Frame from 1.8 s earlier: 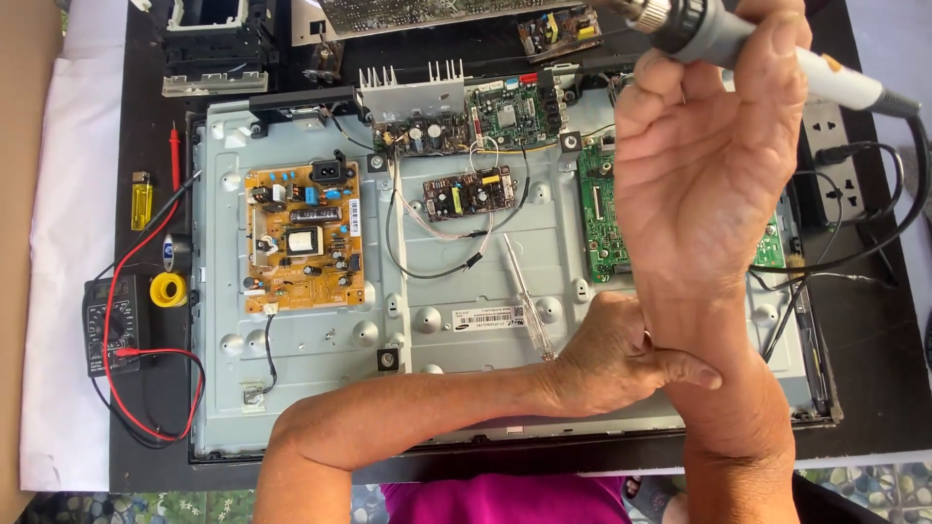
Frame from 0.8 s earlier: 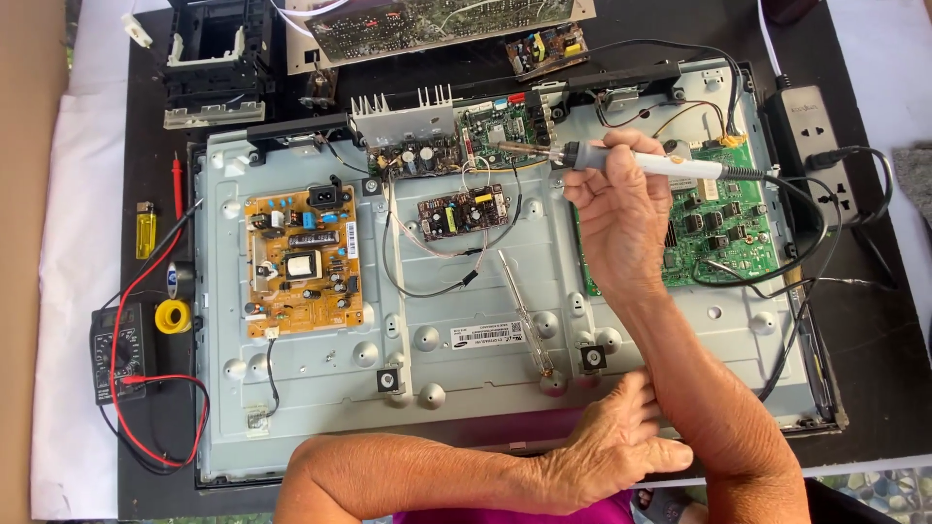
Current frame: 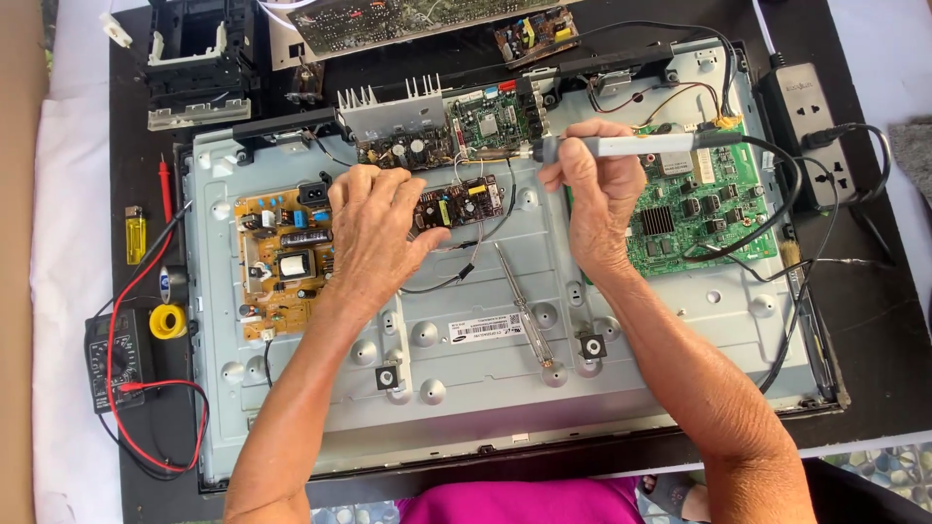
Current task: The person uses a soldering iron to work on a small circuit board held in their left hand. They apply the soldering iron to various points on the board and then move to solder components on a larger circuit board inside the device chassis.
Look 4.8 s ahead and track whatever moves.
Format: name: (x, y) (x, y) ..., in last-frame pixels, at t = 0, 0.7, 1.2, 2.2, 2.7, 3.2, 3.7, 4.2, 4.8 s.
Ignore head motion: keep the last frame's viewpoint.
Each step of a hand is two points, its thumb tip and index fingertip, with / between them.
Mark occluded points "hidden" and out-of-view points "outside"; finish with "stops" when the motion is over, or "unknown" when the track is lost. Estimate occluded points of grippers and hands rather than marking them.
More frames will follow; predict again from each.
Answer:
white and grey soldering iron: (600, 147) (562, 158) (560, 166) (542, 188) (547, 183) (546, 181) (545, 176) (542, 186) (552, 164)
left hand: (442, 237)/(421, 188) (438, 236)/(425, 185) (432, 234)/(431, 194) (427, 231)/(426, 203) stops
right hand: (575, 138)/(573, 133) (523, 154)/(530, 151) (513, 164)/(521, 158) (493, 183)/(502, 178) (496, 179)/(503, 175) (497, 177)/(506, 174) (495, 175)/(507, 172) (494, 178)/(505, 177) (499, 168)/(515, 164)

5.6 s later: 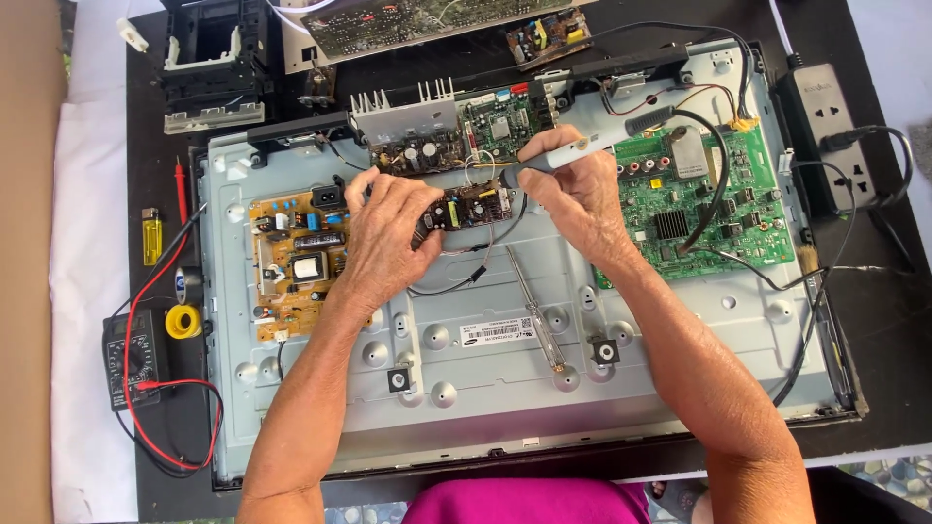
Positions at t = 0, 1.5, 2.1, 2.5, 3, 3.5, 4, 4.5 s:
white and grey soldering iron: (558, 157) (545, 166) (541, 169) (542, 172) (552, 169) (553, 169) (549, 172) (543, 176)
left hand: (437, 232)/(440, 196) (430, 231)/(429, 178) stops
right hand: (524, 173)/(525, 160) (507, 172)/(514, 156) (500, 177)/(506, 162) (503, 178)/(506, 162) (519, 170)/(515, 160) (518, 169)/(516, 154) (519, 170)/(518, 158) (513, 177)/(513, 164)

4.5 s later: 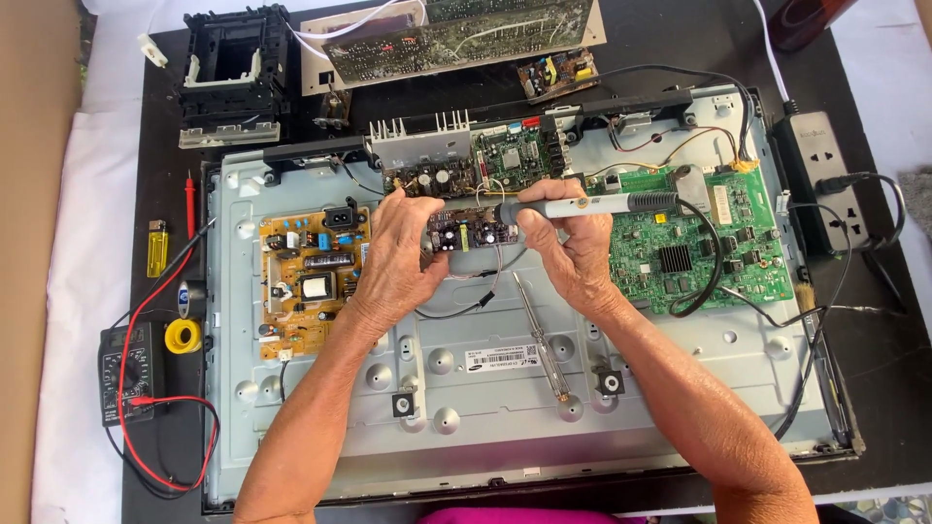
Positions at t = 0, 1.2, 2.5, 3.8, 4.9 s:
white and grey soldering iron: (556, 208) (546, 220) (555, 211) (568, 196) (449, 189)
small dark circuit board: (470, 230) (467, 227) (468, 232) (464, 238) (426, 261)
left hand: (441, 256)/(441, 202) (441, 250)/(443, 200) (444, 250)/(445, 206) (439, 246)/(447, 216) (312, 222)/(315, 218)
right hand: (527, 208)/(527, 195) (514, 218)/(515, 204) (523, 212)/(523, 197) (542, 195)/(536, 185) (420, 203)/(413, 188)

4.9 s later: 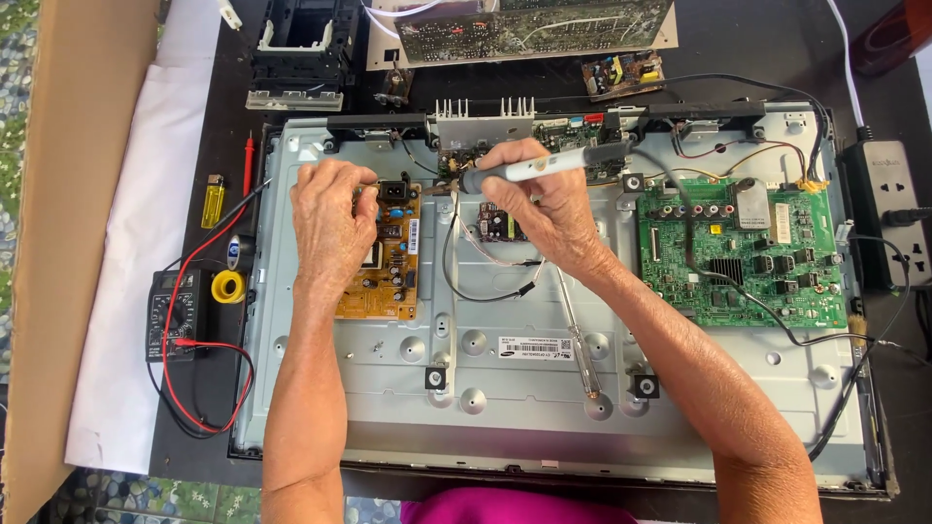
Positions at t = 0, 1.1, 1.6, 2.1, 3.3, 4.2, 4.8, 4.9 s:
white and grey soldering iron: (517, 172) (494, 201) (501, 185) (500, 187) (487, 205) (590, 147) (493, 209) (488, 212)
left hand: (371, 192)/(374, 188) (391, 194)/(395, 184) (390, 195)/(398, 184) (383, 197)/(395, 184) (379, 200)/(391, 184) (462, 284)/(466, 258) (373, 315)/(366, 302) (374, 319)/(368, 307)
right hand: (487, 182)/(481, 167) (468, 212)/(462, 192) (479, 190)/(472, 182) (476, 195)/(469, 183) (461, 213)/(457, 192) (556, 157)/(538, 144) (462, 221)/(460, 199) (460, 226)/(458, 203)

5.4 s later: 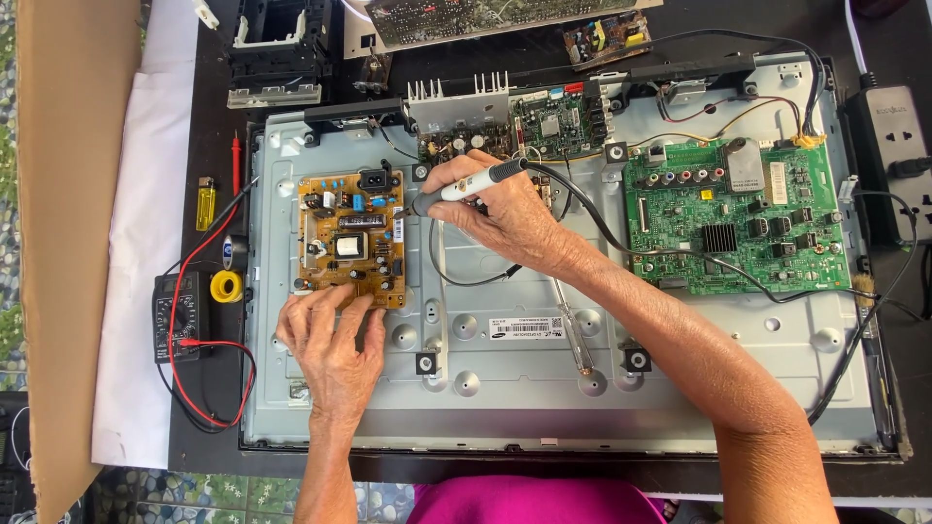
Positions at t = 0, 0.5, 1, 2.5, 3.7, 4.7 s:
white and grey soldering iron: (454, 192) (455, 187) (465, 173) (468, 164) (461, 175) (466, 156)
left hand: (379, 307)/(371, 300) (335, 220)/(331, 195) (322, 198)/(312, 182) (310, 199)/(317, 188) stops
right hand: (427, 205)/(423, 184) (432, 203)/(427, 182) (437, 183)/(435, 163) (442, 175)/(441, 163) (432, 187)/(428, 172) (438, 167)/(438, 158)

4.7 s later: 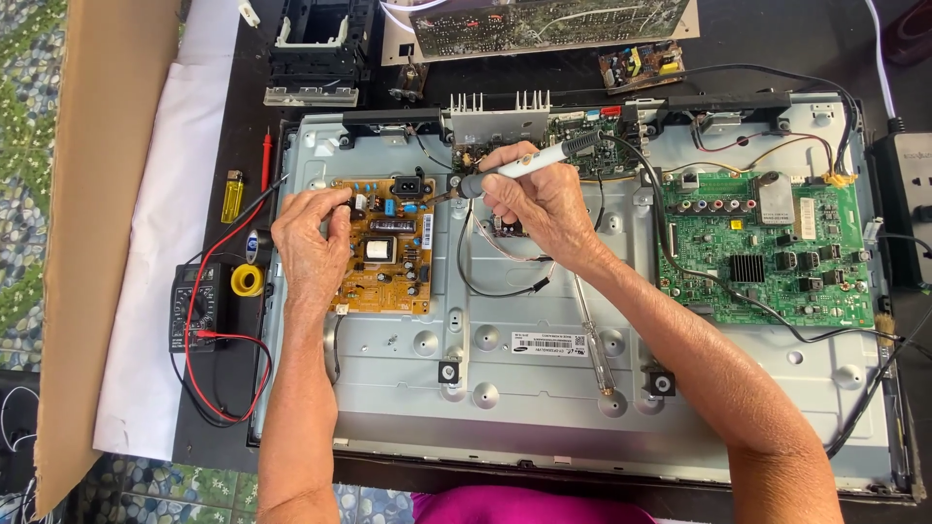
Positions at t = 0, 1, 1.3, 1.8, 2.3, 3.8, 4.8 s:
left hand: (341, 204)/(351, 191) (338, 204)/(350, 190) (338, 204)/(352, 190) (337, 204)/(352, 188) (339, 204)/(352, 189) (291, 220)/(297, 138) (401, 216)/(417, 210)
right hand: (482, 180)/(481, 171) (480, 175)/(482, 165) (482, 174)/(484, 164) (486, 170)/(487, 161) (477, 187)/(475, 170) (481, 189)/(477, 169) (478, 201)/(474, 181)

